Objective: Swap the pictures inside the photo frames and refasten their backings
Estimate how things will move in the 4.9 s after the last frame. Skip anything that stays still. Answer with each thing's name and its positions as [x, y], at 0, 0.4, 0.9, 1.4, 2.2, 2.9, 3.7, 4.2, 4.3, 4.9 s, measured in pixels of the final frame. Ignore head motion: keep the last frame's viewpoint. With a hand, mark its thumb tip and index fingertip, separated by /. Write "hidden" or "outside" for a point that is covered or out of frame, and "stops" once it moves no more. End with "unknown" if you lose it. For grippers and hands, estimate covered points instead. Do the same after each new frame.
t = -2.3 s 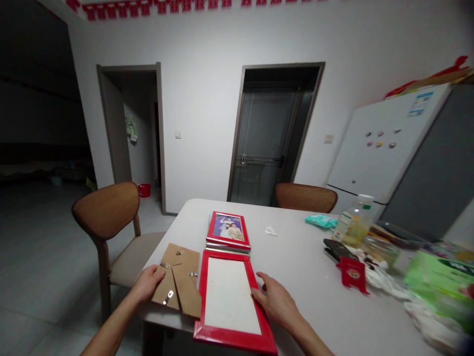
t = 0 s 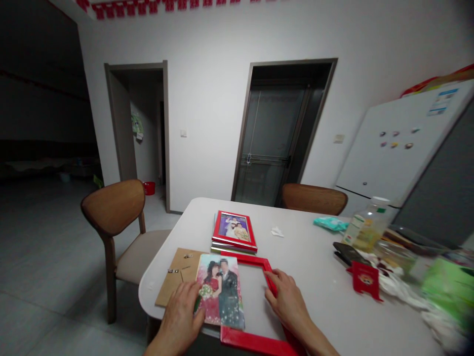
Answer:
brown backing board with stand: [182, 277] [182, 277] [182, 277] [182, 277] [182, 277] [182, 277] [182, 277] [191, 281] [187, 278] [234, 289]
photo of couple in red dress and dark suit: [219, 290] [220, 288] [227, 262] [254, 288] [251, 294] [247, 296] [260, 279] stops
left hand: [200, 307]/[205, 288] [218, 326]/[220, 291] [215, 277]/[217, 262] [229, 310]/[228, 285] [237, 336]/[233, 303] [234, 326]/[237, 310] [224, 279]/[224, 262] [190, 303]/[186, 279] [181, 312]/[182, 285] [229, 327]/[230, 298]
right hand: [269, 288]/[264, 274] [235, 283]/[235, 264] [236, 266]/[232, 259] [268, 271]/[261, 258] [263, 277]/[259, 268] [249, 286]/[248, 280] [241, 244]/[239, 234] [207, 305]/[208, 286] [189, 318]/[197, 290] [262, 317]/[248, 297]

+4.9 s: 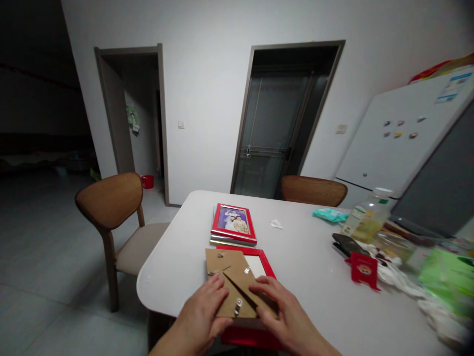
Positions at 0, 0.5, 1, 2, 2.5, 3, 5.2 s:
red photo frame: [252, 287] [245, 287] [242, 285] [240, 284] [239, 283] [239, 283] [240, 287]
brown backing board with stand: [232, 282] [245, 285] [241, 283] [240, 284] [237, 282] [239, 282] [239, 285]
left hand: [227, 320]/[228, 290] [241, 322]/[242, 301] [240, 341]/[232, 319] [234, 343]/[230, 321] [234, 343]/[230, 321] [234, 343]/[231, 314] [259, 334]/[267, 300]
right hand: [261, 308]/[247, 289] [268, 319]/[255, 297] [247, 336]/[237, 316] [253, 286]/[254, 283] [241, 283]/[237, 276] [222, 274]/[220, 278] unknown

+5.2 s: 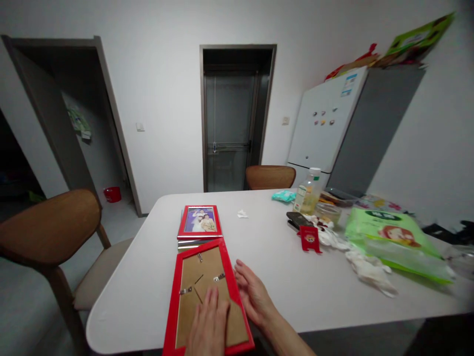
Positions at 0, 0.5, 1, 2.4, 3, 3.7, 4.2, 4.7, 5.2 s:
red photo frame: [205, 295] [212, 279] [266, 257] [271, 256] stops
photo of couple in red dress and dark suit: hidden [220, 276] [266, 257] [271, 255] stops
red photo frame: [200, 221] [200, 221] [200, 221] [211, 241] [215, 304] [205, 297] stops
brown backing board with stand: hidden hidden hidden hidden [214, 302] [202, 295] stops
purple wedding photo with beige paper insert: [200, 220] [200, 220] [200, 220] [211, 239] hidden hidden hidden hidden hidden
left hand: [226, 339]/[230, 301] [216, 283]/[203, 259] [258, 271]/[247, 251] [202, 264]/[200, 259] [187, 296]/[181, 267] [177, 303]/[173, 279] stops

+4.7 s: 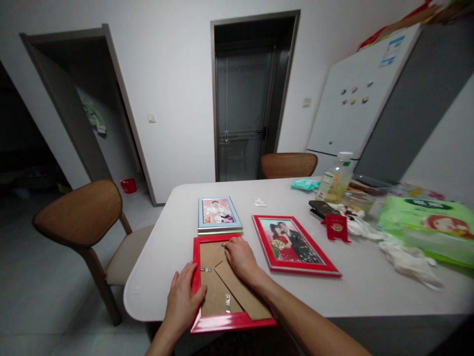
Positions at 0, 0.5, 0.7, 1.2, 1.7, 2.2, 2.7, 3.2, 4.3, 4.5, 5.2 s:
brown backing board with stand: hidden hidden hidden hidden hidden hidden hidden hidden [166, 283] [165, 284] [152, 285]
red photo frame: [226, 279] [226, 280] [226, 280] [225, 279] [224, 279] [223, 279] [223, 280] [223, 280] [229, 278] [228, 278] [239, 273]
brown backing board with stand: [225, 277] [224, 278] [225, 278] [223, 278] [223, 279] [220, 279] [220, 280] [221, 279] [166, 283] [165, 284] [152, 285]
right hand: [226, 248]/[225, 252] [217, 247]/[217, 248] [216, 248]/[216, 249] [204, 271]/[204, 268] [204, 264]/[206, 265] [225, 290]/[217, 289] [225, 306]/[221, 306] [228, 287]/[223, 272] [250, 271]/[245, 253] [253, 268]/[250, 243] [243, 255]/[247, 230]

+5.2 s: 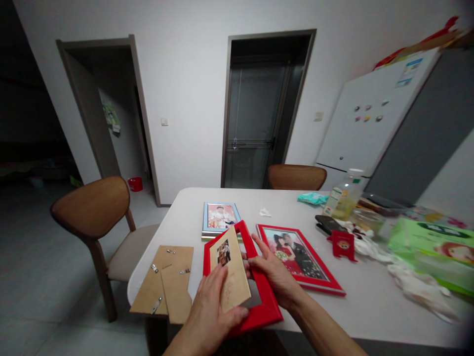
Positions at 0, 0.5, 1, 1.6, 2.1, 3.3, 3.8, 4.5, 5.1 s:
red photo frame: [243, 277] [230, 281] [237, 281] [243, 283] stops
purple wedding photo with beige paper insert: [230, 270] [196, 267] [206, 278] [207, 275] [208, 275] [218, 281] stops
left hand: [239, 310]/[226, 269] [184, 274]/[180, 253] [180, 291]/[182, 276] [195, 285]/[196, 271] [199, 288]/[195, 268] [209, 296]/[206, 272] [209, 295]/[205, 271] stops
right hand: [248, 260]/[253, 237] [255, 270]/[253, 250] [257, 271]/[254, 262] [220, 265]/[218, 265] [210, 274]/[215, 269] [216, 268]/[217, 261] [216, 278]/[215, 262] [222, 284]/[220, 269] [221, 293]/[217, 271]

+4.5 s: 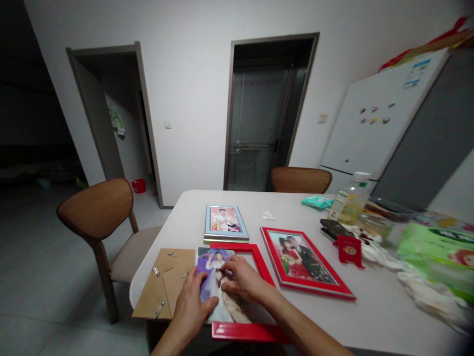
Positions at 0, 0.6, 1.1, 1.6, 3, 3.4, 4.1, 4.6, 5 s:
red photo frame: [246, 290] [246, 290] [246, 290] [246, 290] [246, 290] [246, 290] [246, 290] [255, 298] [250, 293]
purple wedding photo with beige paper insert: [221, 285] [221, 284] [221, 285] [221, 284] [226, 285] [228, 284] [214, 261] [264, 281] [253, 285]
left hand: [211, 298]/[207, 274] [212, 298]/[206, 271] [211, 297]/[206, 273] [212, 298]/[207, 274] [218, 291]/[209, 265] [216, 295]/[209, 265] [209, 264]/[209, 253] [238, 320]/[228, 280] outside/[233, 297]
right hand: [224, 287]/[222, 273] [223, 297]/[219, 275] [227, 301]/[220, 271] [226, 285]/[221, 270] [237, 272]/[234, 259] [238, 264]/[232, 261] [237, 255]/[230, 259] [272, 258]/[263, 254] [259, 262]/[252, 252]

